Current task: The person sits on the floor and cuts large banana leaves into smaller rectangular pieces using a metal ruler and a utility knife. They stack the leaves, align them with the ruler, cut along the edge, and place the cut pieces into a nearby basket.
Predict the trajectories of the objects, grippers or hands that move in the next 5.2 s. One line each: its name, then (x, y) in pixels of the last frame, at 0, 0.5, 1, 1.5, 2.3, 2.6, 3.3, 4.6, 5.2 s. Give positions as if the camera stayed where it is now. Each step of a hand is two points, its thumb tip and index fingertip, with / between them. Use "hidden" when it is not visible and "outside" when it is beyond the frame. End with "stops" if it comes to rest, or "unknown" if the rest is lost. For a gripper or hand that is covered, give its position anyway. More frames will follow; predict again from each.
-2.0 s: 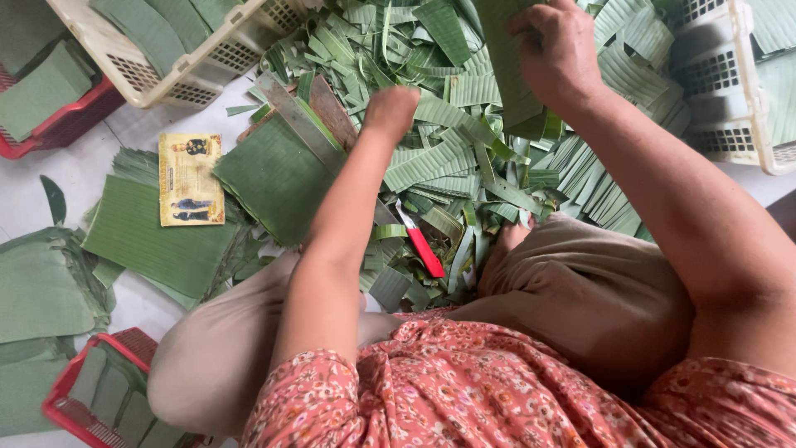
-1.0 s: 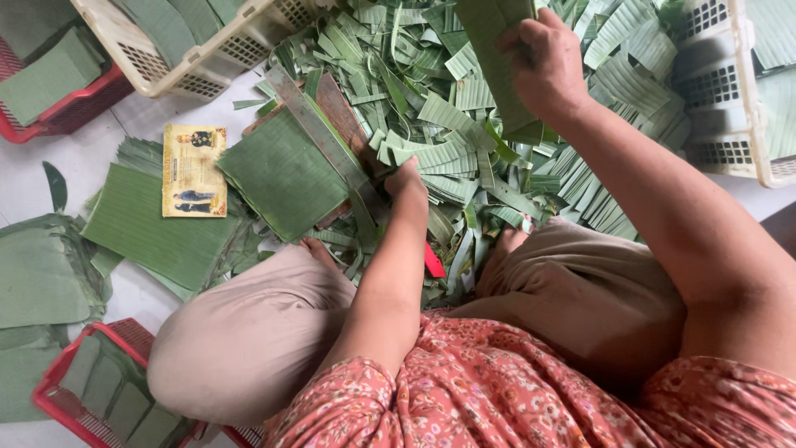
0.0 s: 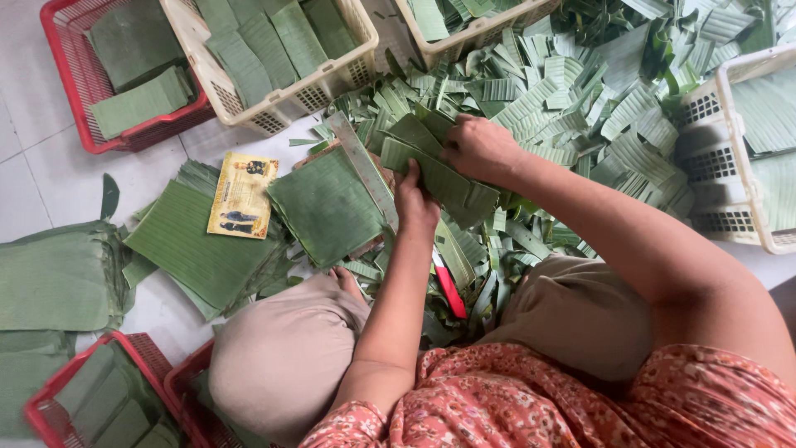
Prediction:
bundle of banana leaf strips: (450, 147) (472, 116) (447, 146) (446, 155) (452, 158) (439, 188) (450, 178) (449, 174) (456, 156)
thick bundle of curved banana leaf strips: (435, 182) (418, 191) (431, 194) (437, 206) (434, 199) (427, 201) (434, 204) (432, 199) (432, 194)
single dark banana leaf strip: hidden hidden hidden hidden hidden (462, 113) (505, 110) stops
left hand: (411, 157)/(406, 143) (382, 158)/(412, 140) (383, 167)/(422, 141) (389, 179)/(413, 152) (391, 173)/(420, 153) (381, 175)/(417, 145) (387, 178)/(420, 154) (394, 178)/(427, 155) (384, 173)/(414, 150)
right hand: (442, 158)/(453, 151) (475, 103)/(475, 96) (457, 156)/(466, 154) (443, 168)/(456, 166) (446, 161)/(458, 158) (477, 122)/(503, 121) (447, 175)/(466, 166) (440, 189)/(459, 172) (454, 153)/(438, 132)

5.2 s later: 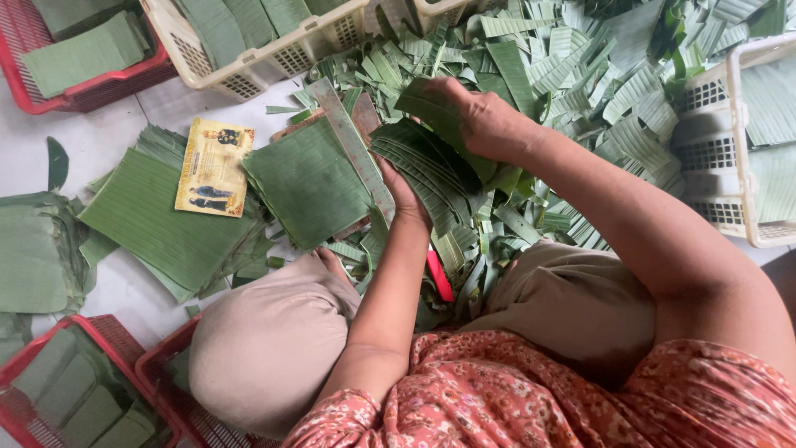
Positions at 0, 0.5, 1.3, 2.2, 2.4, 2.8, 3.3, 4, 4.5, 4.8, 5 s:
bundle of banana leaf strips: (458, 131) (441, 147) (441, 142) (456, 121) (442, 133) (444, 125) (460, 92) (461, 66) outside hidden hidden
thick bundle of curved banana leaf strips: (428, 172) (425, 176) (425, 177) (416, 168) (423, 169) (430, 149) (438, 141) (461, 74) outside hidden hidden
left hand: (375, 146)/(408, 122) (371, 151)/(403, 126) (369, 146)/(408, 116) (367, 143)/(415, 104) (374, 137)/(418, 108) (387, 129)/(415, 104) (401, 128)/(418, 104) (455, 19)/(427, 34) (348, 164)/(344, 150) (330, 175)/(324, 160) (319, 181)/(311, 162)
right hand: (456, 128)/(439, 103) (438, 174)/(453, 148) (434, 163)/(452, 134) (459, 117)/(460, 116) (447, 139)/(453, 133) (444, 127)/(446, 123) (464, 90)/(475, 91) (470, 78)/(479, 28) outside unknown

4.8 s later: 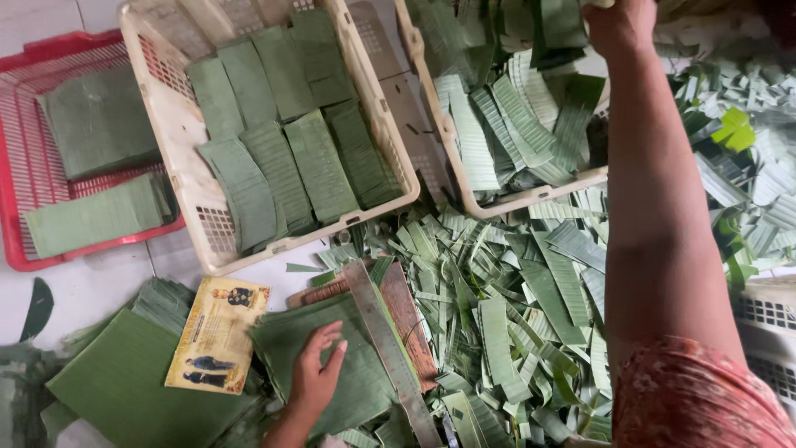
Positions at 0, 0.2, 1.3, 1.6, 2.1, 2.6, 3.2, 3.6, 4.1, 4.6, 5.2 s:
metal ruler: (393, 355) (393, 355) (487, 297) (501, 331) (501, 331) (501, 331) (501, 331) (498, 307) (399, 329) (385, 353) (388, 368)
stack of square banana leaf sheets: (333, 361) (333, 361) (333, 361) (333, 361) (328, 354) (326, 355) (353, 341) stops
left hand: (344, 345)/(339, 322) (332, 357)/(325, 333) (387, 362)/(367, 319) (385, 365)/(364, 321) (382, 368)/(347, 323) (368, 382)/(333, 330) (391, 350)/(369, 311) (387, 350)/(372, 307) (388, 347)/(356, 301) (396, 356)/(374, 303) (394, 363)/(372, 302)

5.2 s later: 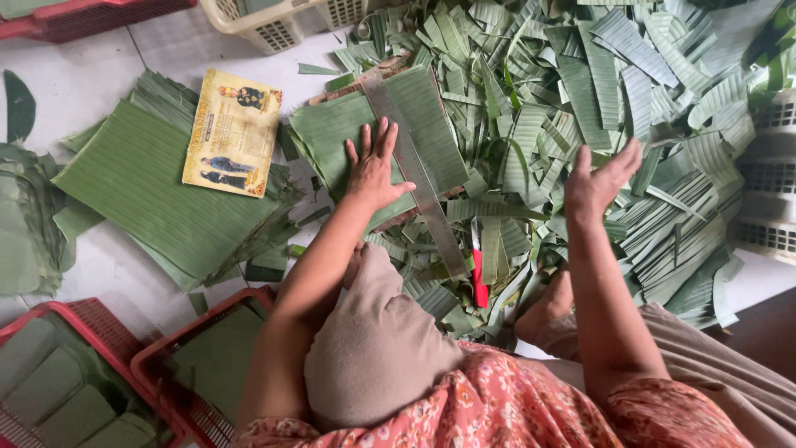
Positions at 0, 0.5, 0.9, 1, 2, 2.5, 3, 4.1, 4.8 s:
red utility knife: (479, 269) (479, 269) (479, 269) (479, 269) (657, 143) (595, 141) (497, 126) (467, 130) (470, 132)
left hand: (412, 188)/(392, 121) (411, 190)/(409, 127) (413, 195)/(407, 126) (413, 194)/(408, 125) (417, 191)/(412, 123) (416, 193)/(410, 125) stops
right hand: (573, 149)/(621, 131) (501, 206)/(499, 194) (556, 202)/(570, 189) (483, 254)/(513, 249) (651, 155)/(683, 125) (594, 153)/(618, 131) (499, 142)/(510, 133) (444, 151)/(453, 148) (445, 152)/(455, 150)

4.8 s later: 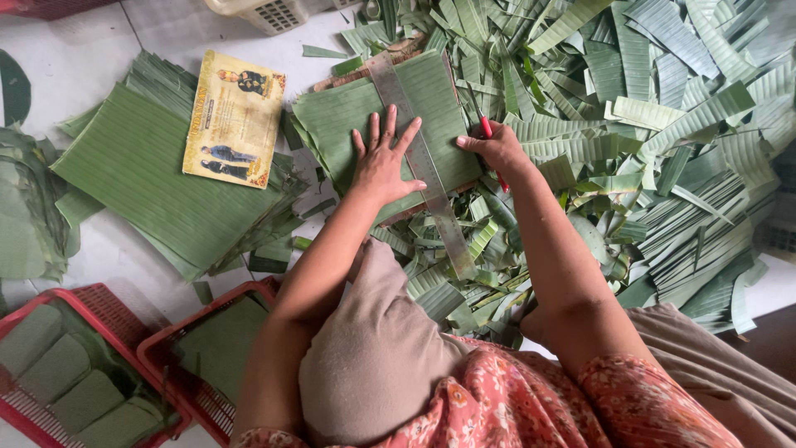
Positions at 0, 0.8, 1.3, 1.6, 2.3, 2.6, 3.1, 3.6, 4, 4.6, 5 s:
red utility knife: (486, 129) (486, 129) (486, 127) (484, 128) (437, 107) (419, 106) (415, 105) (411, 101) (421, 125) (455, 212) (473, 232)
right hand: (458, 141)/(468, 139) (458, 142)/(468, 140) (458, 141)/(468, 139) (456, 141)/(466, 140) (436, 133)/(446, 121) (416, 127)/(428, 121) (414, 124)/(425, 119) (405, 117)/(421, 109) (418, 143)/(431, 136) (453, 232)/(464, 224) (470, 247)/(482, 236)

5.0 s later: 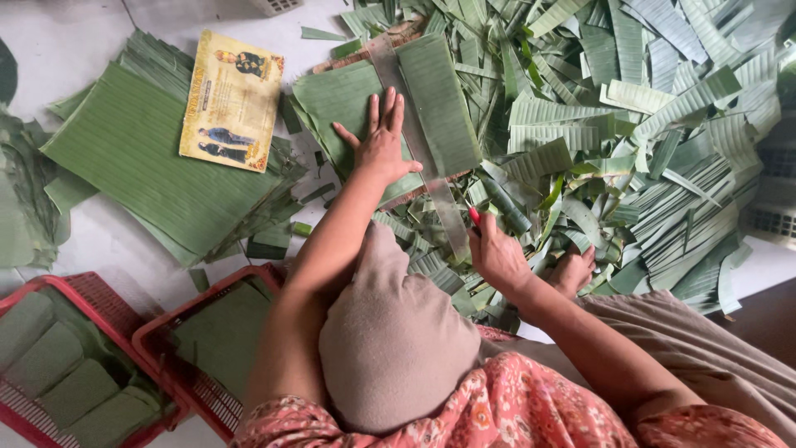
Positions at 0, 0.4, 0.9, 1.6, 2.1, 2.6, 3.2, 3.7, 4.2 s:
red utility knife: (474, 217) (422, 98) (415, 90) (459, 203) (418, 101) (412, 81) (488, 260) stops
stack of narrow rectangular leaf pieces: (439, 106) (439, 106) (439, 106) (439, 106) (439, 106) (439, 106) (439, 106) (440, 89) (429, 91)
right hand: (470, 232)/(482, 221) (416, 110)/(429, 104) (409, 107)/(425, 100) (463, 227)/(471, 216) (413, 116)/(427, 110) (403, 96)/(422, 92) (473, 207)/(488, 210) (425, 97)/(466, 69) (423, 102)/(449, 70)

